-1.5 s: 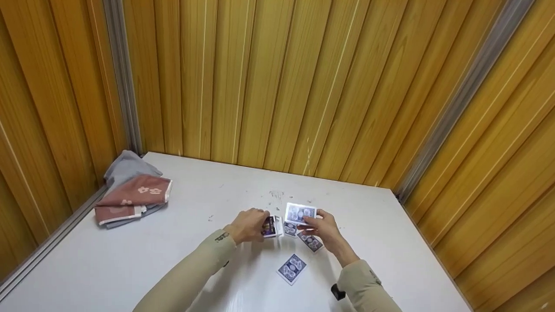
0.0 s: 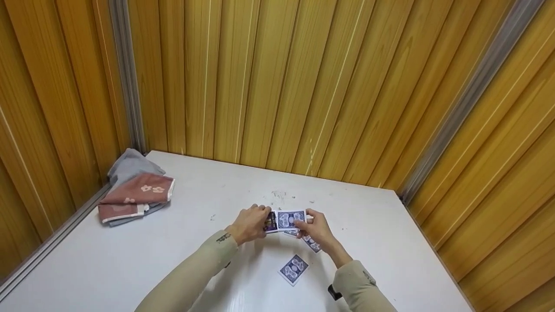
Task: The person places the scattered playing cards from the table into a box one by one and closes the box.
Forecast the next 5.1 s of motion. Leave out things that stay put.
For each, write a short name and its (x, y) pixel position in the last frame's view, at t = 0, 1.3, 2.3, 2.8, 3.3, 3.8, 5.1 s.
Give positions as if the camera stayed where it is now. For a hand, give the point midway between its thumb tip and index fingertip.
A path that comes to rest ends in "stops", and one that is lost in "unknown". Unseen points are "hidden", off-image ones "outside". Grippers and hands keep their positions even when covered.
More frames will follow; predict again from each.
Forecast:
blue-backed playing card: (291, 219) (286, 222) (280, 221) (279, 220) hidden hidden hidden
blue-backed playing card: (312, 243) (312, 243) (312, 243) (311, 241) (311, 240) (310, 239) (289, 228)
right hand: (300, 223) (304, 222) (296, 221) (291, 223) (296, 229) (321, 244) (296, 232)

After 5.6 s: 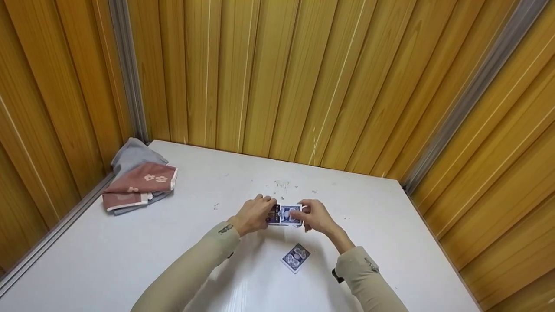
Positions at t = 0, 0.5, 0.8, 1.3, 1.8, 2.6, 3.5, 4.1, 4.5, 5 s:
blue-backed playing card: (290, 214) (286, 212) (283, 209) (278, 207) (280, 207) (279, 208) hidden hidden hidden hidden
blue-backed playing card: (294, 217) (294, 217) (294, 217) (294, 217) hidden hidden (293, 222) (296, 213) (293, 202) (291, 205)
right hand: (297, 215) (300, 212) (297, 210) (288, 213) (289, 213) (288, 216) (301, 228) (308, 216) (303, 206) (300, 212)

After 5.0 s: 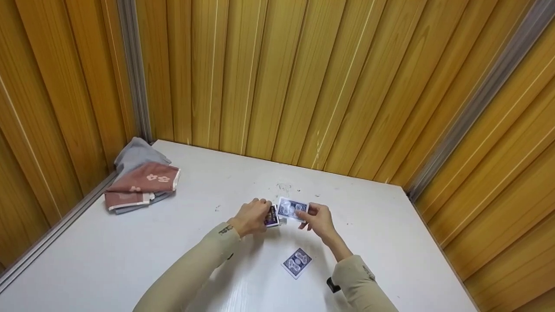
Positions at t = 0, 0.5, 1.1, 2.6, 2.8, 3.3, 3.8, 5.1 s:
blue-backed playing card: (297, 263) (297, 263) (297, 263) (297, 263) (297, 263) (297, 263) (297, 263) (294, 211)
left hand: (271, 222) (271, 219) (275, 217) (280, 217) (280, 217) (284, 218) (273, 220) (273, 219)
right hand: (302, 216) (299, 219) (298, 217) (298, 214) (298, 214) (296, 216) (299, 244) (303, 212)

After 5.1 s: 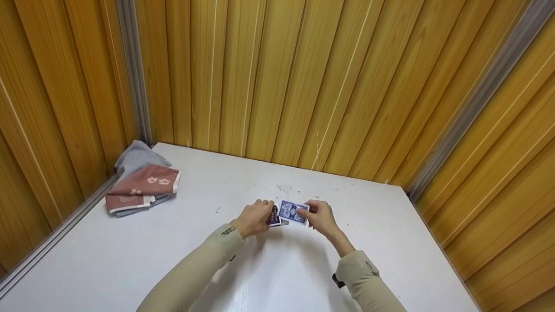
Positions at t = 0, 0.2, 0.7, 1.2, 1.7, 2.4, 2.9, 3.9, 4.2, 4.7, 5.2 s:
right hand: (303, 213) (302, 215) (301, 216) (302, 216) (301, 216) (298, 216) (300, 216) (294, 216) (293, 222) (292, 225) (292, 220)

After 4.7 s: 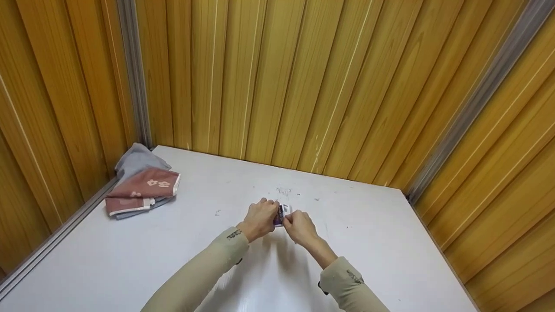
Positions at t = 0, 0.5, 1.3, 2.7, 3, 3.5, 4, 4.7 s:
right hand: (291, 228) (291, 223) (298, 213) (294, 211) (294, 211) (294, 211) (293, 209) (290, 209)

